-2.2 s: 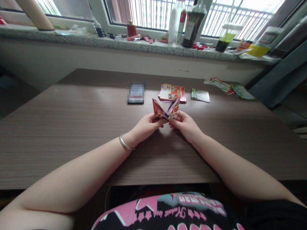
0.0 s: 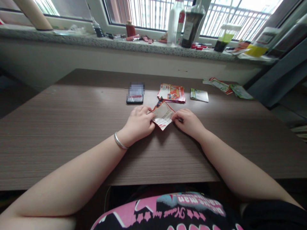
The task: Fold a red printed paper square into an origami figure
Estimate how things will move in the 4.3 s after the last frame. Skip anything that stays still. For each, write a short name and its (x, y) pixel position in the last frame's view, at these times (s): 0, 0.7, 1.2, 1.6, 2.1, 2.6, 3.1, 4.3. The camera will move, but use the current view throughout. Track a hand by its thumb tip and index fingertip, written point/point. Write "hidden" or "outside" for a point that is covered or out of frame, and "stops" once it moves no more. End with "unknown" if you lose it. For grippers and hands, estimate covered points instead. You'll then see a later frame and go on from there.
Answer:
left hand: (154, 123)/(155, 118) (158, 131)/(164, 126) (156, 130)/(161, 124) (156, 130)/(159, 121) (151, 127)/(152, 124) (154, 116)/(149, 122) (154, 116)/(150, 110) (161, 130)/(162, 117)
right hand: (176, 120)/(172, 121) (174, 118)/(171, 121) (174, 128)/(168, 124) (172, 132)/(166, 123) (173, 124)/(169, 123) (174, 113)/(173, 119) (172, 114)/(174, 111) (170, 114)/(171, 115)

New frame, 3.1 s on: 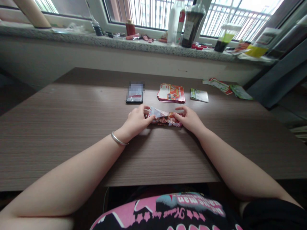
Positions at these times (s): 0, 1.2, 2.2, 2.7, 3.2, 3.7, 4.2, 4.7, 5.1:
left hand: (154, 116)/(150, 109) (161, 130)/(163, 117) (165, 131)/(165, 116) (162, 133)/(165, 118) (161, 134)/(163, 120) (161, 133)/(165, 122) (150, 129)/(153, 126) (148, 124)/(144, 128) (155, 121)/(151, 107)
right hand: (173, 114)/(174, 111) (171, 114)/(172, 114) (172, 113)/(175, 114) (172, 112)/(174, 111) (168, 124)/(164, 125) (170, 123)/(166, 125) (178, 123)/(175, 126) (184, 123)/(181, 126) (177, 117)/(176, 109)

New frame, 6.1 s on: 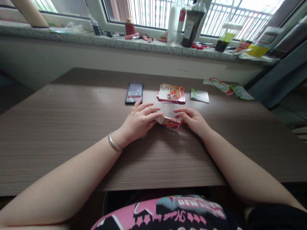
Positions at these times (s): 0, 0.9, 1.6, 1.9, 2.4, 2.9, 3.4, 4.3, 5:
left hand: (155, 120)/(163, 115) (155, 122)/(160, 121) (160, 127)/(159, 125) (159, 127)/(155, 108) (156, 124)/(153, 112) (156, 123)/(154, 112) (155, 121)/(154, 116) (157, 125)/(159, 116) (160, 125)/(159, 121)
right hand: (179, 113)/(174, 113) (179, 117)/(174, 114) (177, 118)/(175, 118) (176, 118)/(172, 119) (177, 127)/(171, 117) (177, 137)/(169, 117) (175, 129)/(171, 119) (173, 126)/(170, 119) (172, 124)/(171, 119)

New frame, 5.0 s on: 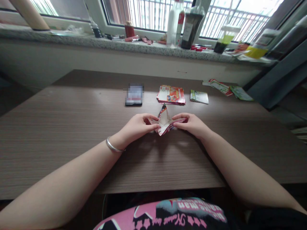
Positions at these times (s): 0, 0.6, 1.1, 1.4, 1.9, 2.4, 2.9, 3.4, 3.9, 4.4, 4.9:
red printed origami paper: (165, 121) (166, 118) (167, 117) (166, 117) (164, 116) (164, 114) (165, 113) (164, 115) (163, 114) (164, 115) (164, 111)
left hand: (160, 127)/(158, 123) (162, 123)/(158, 113) (164, 127)/(162, 112) (164, 125)/(161, 112) (164, 122)/(164, 112) (162, 122)/(162, 118) (161, 119)/(159, 118) (162, 121)/(162, 120) (164, 124)/(164, 122) (164, 122)/(162, 125) (163, 121)/(161, 122)
right hand: (172, 126)/(171, 121) (172, 120)/(171, 116) (170, 120)/(172, 116) (170, 120)/(171, 117) (172, 122)/(169, 116) (169, 118)/(168, 117) (170, 118)/(170, 113) (171, 116)/(172, 117) (165, 120)/(168, 121) (163, 122)/(165, 118) (166, 121)/(167, 117)

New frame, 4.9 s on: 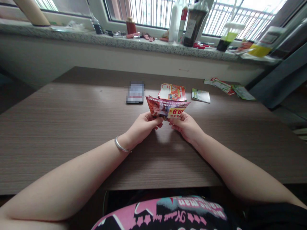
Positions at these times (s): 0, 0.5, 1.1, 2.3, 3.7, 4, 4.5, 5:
red printed origami paper: (167, 109) (167, 114) (168, 111) (164, 119) stops
left hand: (166, 119)/(163, 120) (168, 125)/(167, 123) (166, 121)/(163, 120) (155, 124)/(162, 122) (157, 131)/(158, 128) (158, 134)/(156, 129) (153, 134)/(157, 132) (155, 126)/(152, 127)
right hand: (168, 119)/(169, 115) (166, 122)/(167, 119) (167, 121)/(168, 116) (173, 122)/(171, 121) (171, 124)/(168, 126) (168, 130)/(164, 128) (171, 128)/(164, 128) (167, 127)/(163, 125)

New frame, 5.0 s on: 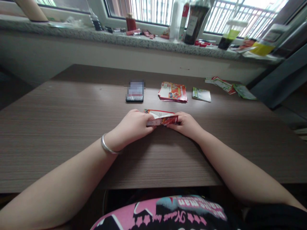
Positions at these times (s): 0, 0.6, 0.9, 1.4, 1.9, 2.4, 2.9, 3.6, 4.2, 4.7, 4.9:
left hand: (154, 125)/(152, 126) (155, 118)/(149, 102) (156, 119)/(150, 105) (157, 122)/(156, 117) (149, 120)/(154, 121) (151, 119)/(156, 122) (154, 121)/(159, 123) (157, 123)/(163, 117) (158, 124)/(157, 109) (157, 122)/(158, 117) (157, 120)/(155, 114)
right hand: (167, 126)/(164, 123) (168, 121)/(166, 118) (168, 121)/(170, 121) (171, 122)/(171, 119) (178, 120)/(175, 120) (178, 117)/(173, 118) (178, 116)/(172, 119) (177, 116)/(173, 115) (178, 122)/(170, 114) (174, 124)/(169, 116) (174, 131)/(168, 116)

